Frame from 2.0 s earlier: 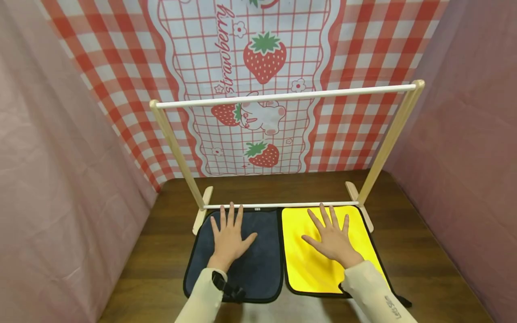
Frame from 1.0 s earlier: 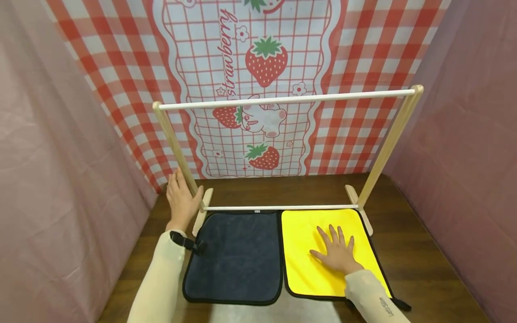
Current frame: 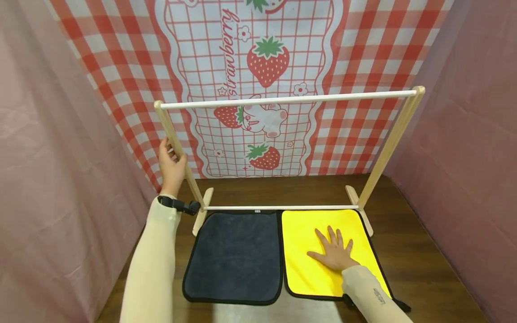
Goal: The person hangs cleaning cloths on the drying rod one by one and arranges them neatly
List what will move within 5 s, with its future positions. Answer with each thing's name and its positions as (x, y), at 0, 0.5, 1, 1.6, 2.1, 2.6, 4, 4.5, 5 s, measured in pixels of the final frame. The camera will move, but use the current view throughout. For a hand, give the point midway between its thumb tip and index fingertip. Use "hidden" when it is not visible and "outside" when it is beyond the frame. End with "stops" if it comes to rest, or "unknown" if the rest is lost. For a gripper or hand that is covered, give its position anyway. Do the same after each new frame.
yellow cloth with black trim: (329, 253) (330, 250) (330, 246) (330, 246) (330, 248) (330, 248) (327, 213) (332, 194) (335, 171)
right hand: (316, 240) (319, 236) (328, 233) (332, 237) (320, 241) (323, 243) (327, 205) (331, 187) (335, 165)

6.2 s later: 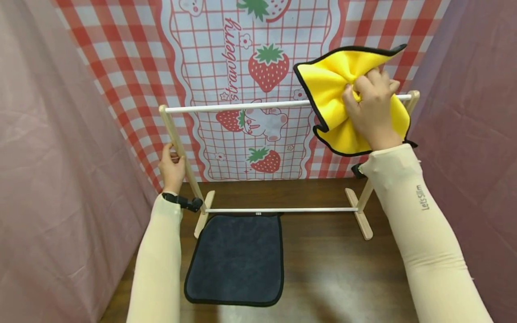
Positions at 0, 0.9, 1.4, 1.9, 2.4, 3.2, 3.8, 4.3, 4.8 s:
yellow cloth with black trim: (353, 99) (356, 98) (356, 107) (358, 112) (358, 113) (358, 114) (358, 115) stops
left hand: (185, 149) (185, 150) (185, 150) (185, 151) (235, 139) (324, 119) (331, 114) stops
right hand: (357, 91) (345, 77) (343, 85) (341, 92) (338, 98) (338, 94) (338, 89) (355, 75) (429, 75)

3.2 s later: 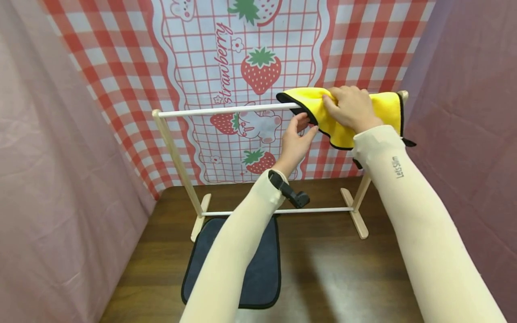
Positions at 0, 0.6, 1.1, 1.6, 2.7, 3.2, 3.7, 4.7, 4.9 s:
yellow cloth with black trim: (349, 114) (349, 115) (350, 116) (352, 117) (353, 119) (344, 119) (342, 121) stops
left hand: (316, 120) (322, 115) (319, 115) (318, 115) (300, 103) (278, 98) (276, 103) (279, 113) (279, 115)
right hand: (329, 95) (329, 90) (345, 77) (416, 75) unknown

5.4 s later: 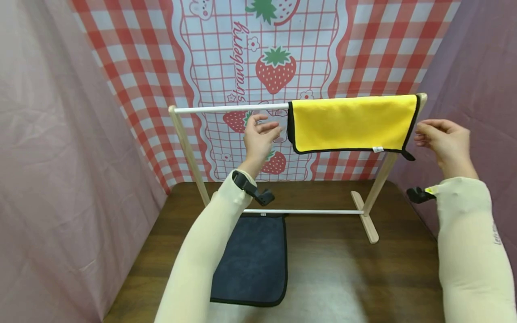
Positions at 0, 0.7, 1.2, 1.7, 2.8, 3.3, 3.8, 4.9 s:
left hand: (280, 123) (252, 153) (231, 174) (202, 183) (194, 154) stops
right hand: (421, 123) (387, 151) (358, 181) (334, 220) (266, 252) (255, 255) (258, 248) (263, 247)

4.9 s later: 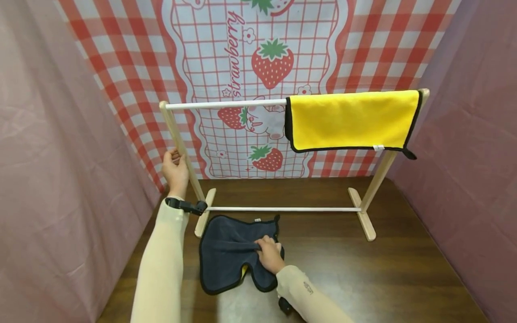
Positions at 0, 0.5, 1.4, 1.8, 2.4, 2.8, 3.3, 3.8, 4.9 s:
dark blue cloth with black trim: (239, 251) (241, 251) (247, 240) (251, 233) (254, 216) (251, 196) (247, 167) (243, 137) (238, 70)
right hand: (259, 247) (260, 245) (261, 228) (259, 221) (261, 206) (260, 185) (255, 152) (249, 113) (245, 34)

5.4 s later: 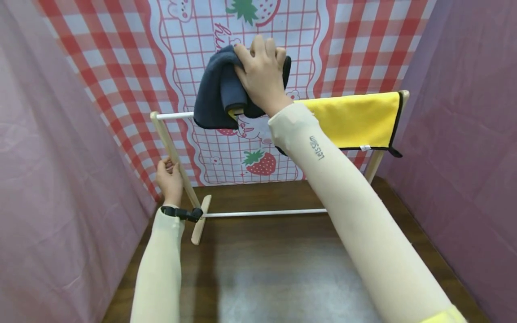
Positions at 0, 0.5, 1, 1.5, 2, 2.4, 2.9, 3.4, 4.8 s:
dark blue cloth with black trim: (234, 87) (231, 114) (228, 119) (228, 120) (228, 120) (228, 121) (228, 124) (230, 128) (231, 130)
left hand: (180, 161) (180, 161) (180, 161) (179, 159) (185, 143) (189, 134) (191, 132) (191, 130) (187, 129)
right hand: (240, 54) (244, 91) (243, 100) (241, 105) (241, 108) (241, 109) (243, 110) (246, 107) (293, 115)

